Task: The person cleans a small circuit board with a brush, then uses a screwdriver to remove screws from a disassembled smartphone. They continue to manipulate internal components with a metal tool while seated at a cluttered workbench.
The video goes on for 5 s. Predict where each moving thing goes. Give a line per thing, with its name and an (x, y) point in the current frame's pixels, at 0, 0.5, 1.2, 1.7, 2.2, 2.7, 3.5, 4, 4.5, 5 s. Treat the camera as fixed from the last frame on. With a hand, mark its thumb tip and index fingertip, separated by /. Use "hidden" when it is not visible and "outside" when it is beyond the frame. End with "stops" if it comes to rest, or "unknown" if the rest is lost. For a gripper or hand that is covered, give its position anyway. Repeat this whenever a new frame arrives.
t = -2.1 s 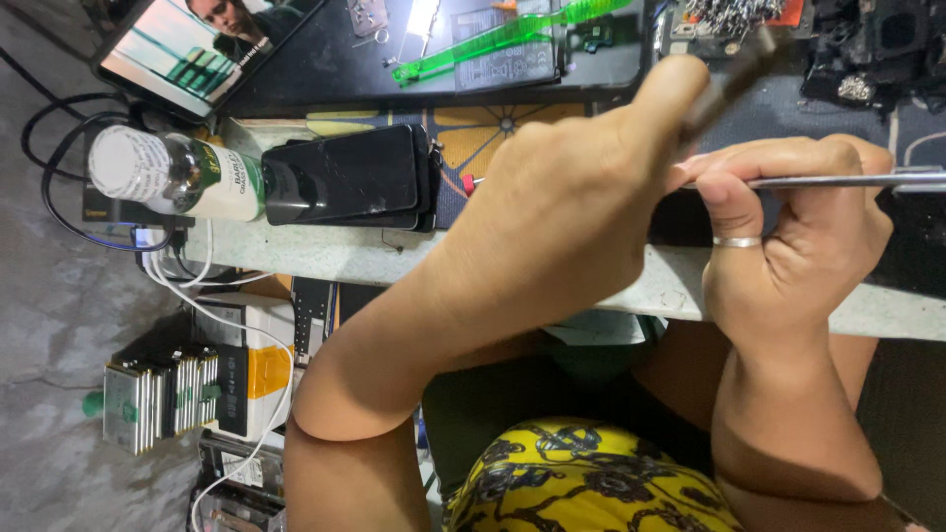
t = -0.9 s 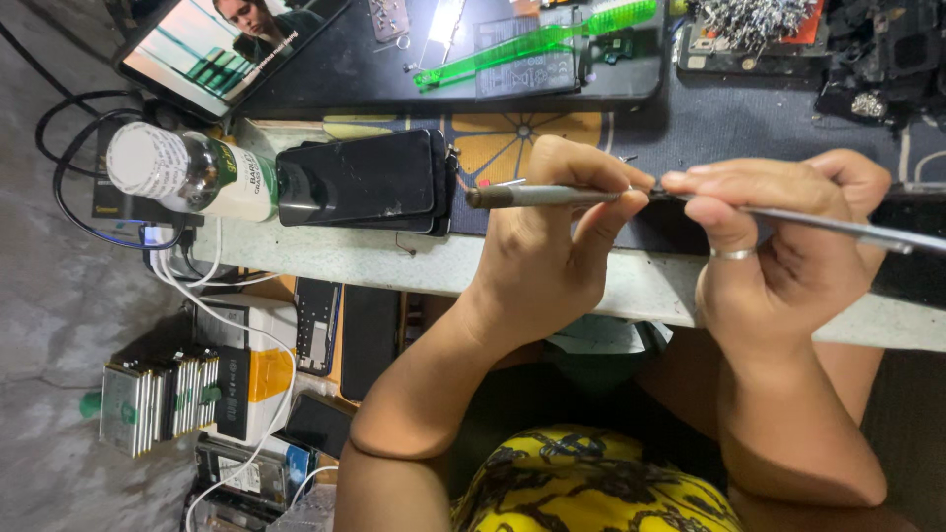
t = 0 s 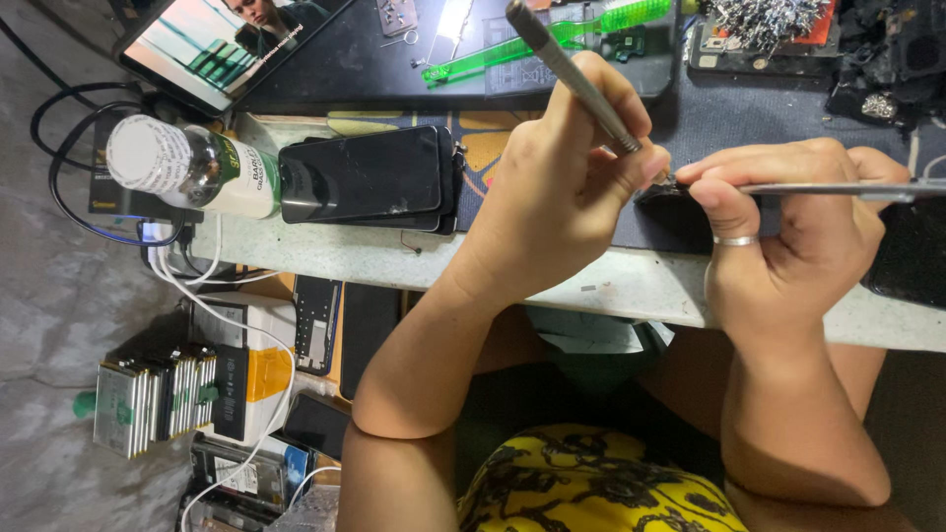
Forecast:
metal craft knife: (579, 83) (546, 210) (577, 145) (571, 250) (559, 214) (581, 194) (603, 218) (506, 250) (639, 245) (587, 208)
long metal tweezers: (820, 189) (814, 188) (818, 201) (810, 198) (812, 201) (824, 193) (913, 217) (858, 269) (881, 238) (857, 243)
disassembled smartphone: (662, 192) (660, 195) (668, 196) (667, 199) (667, 198) (677, 196) (719, 187) (651, 214) (718, 197) (681, 212)
left hand: (661, 157)/(621, 120) (637, 203)/(607, 188) (663, 179)/(626, 160) (655, 226)/(620, 199) (647, 207)/(624, 184) (657, 197)/(632, 176) (673, 198)/(650, 182) (600, 230)/(579, 213) (708, 223)/(699, 205) (662, 216)/(634, 200)
right hand: (694, 173)/(711, 192) (700, 170)/(710, 196) (699, 173)/(708, 201) (701, 174)/(714, 202) (702, 170)/(713, 203) (709, 176)/(717, 195) (814, 179)/(829, 189) (696, 218)/(720, 214) (756, 198)/(787, 205) (719, 222)/(742, 204)

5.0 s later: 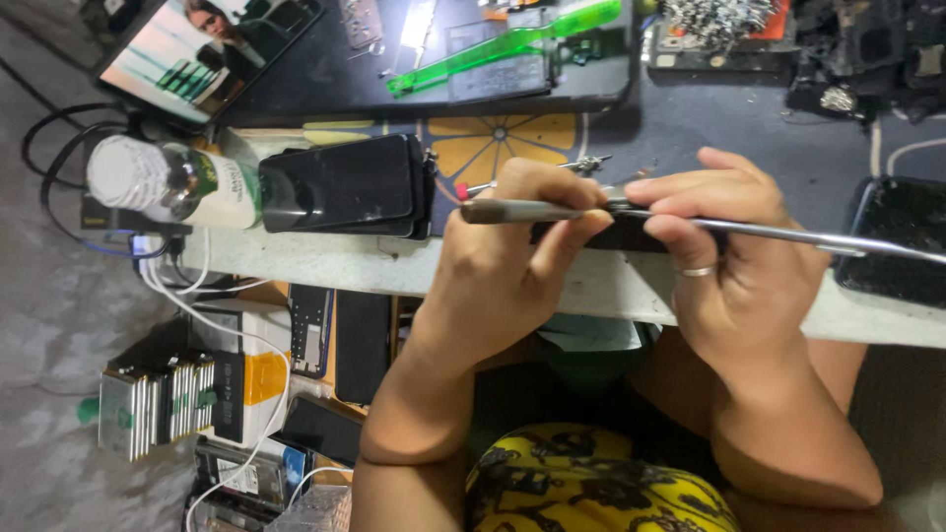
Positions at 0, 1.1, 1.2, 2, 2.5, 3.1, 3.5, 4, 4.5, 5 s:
metal craft knife: (532, 211) (561, 146) (559, 136) (608, 191) (599, 147) (605, 193) (643, 138) stops
long metal tweezers: (783, 235) (793, 203) (794, 203) (817, 215) (820, 217) (839, 200) (851, 199) (859, 197) (859, 230) (883, 189)
disassembled smartphone: (621, 211) (611, 207) (612, 207) (584, 200) (581, 208) (583, 203) (588, 203) (591, 207) stops
left hand: (605, 216)/(575, 202) (628, 185)/(582, 160) (627, 183)/(582, 158) (666, 202)/(626, 185) (660, 191)/(614, 167) (671, 196)/(630, 180) (701, 180)/(661, 148) (702, 177)/(662, 149) (703, 184)/(661, 157) (702, 190)/(661, 151)
right hand: (655, 220)/(680, 201) (696, 187)/(715, 193) (697, 187)/(716, 196) (713, 188)/(741, 196) (732, 191)/(752, 196) (776, 180)/(788, 186) (774, 179)/(786, 187) (808, 185)/(811, 189) (759, 203)/(775, 206) (833, 168)/(833, 176)

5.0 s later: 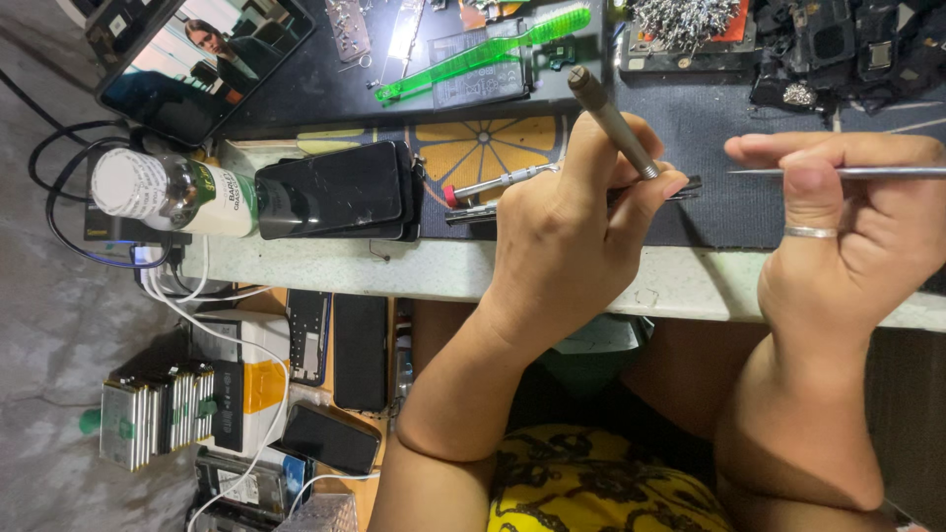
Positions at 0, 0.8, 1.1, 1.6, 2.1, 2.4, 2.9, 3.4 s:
metal craft knife: (618, 127) (623, 142) (630, 137) (639, 118) (625, 126) (622, 103) (616, 86) (586, 101)
long metal tweezers: (850, 173) (827, 186) (792, 174) (788, 164) (817, 156) (882, 168) (704, 281) (670, 283)
disassembled smartphone: (573, 201) (571, 216) (568, 210) (561, 217) (563, 218) (566, 199) (556, 190) (561, 186)
left hand: (677, 178)/(635, 141) (679, 192)/(635, 160) (676, 187)/(633, 155) (678, 194)/(633, 164) (677, 193)/(631, 162) (680, 169)/(630, 140) (666, 162)/(625, 130) (631, 158)/(597, 131)
right hand: (801, 154)/(804, 163) (746, 174)/(760, 186) (729, 171)/(741, 177) (718, 167)/(730, 177) (742, 159)/(750, 179) (829, 155)/(806, 164) (652, 197)/(678, 184) (649, 206)/(666, 178)

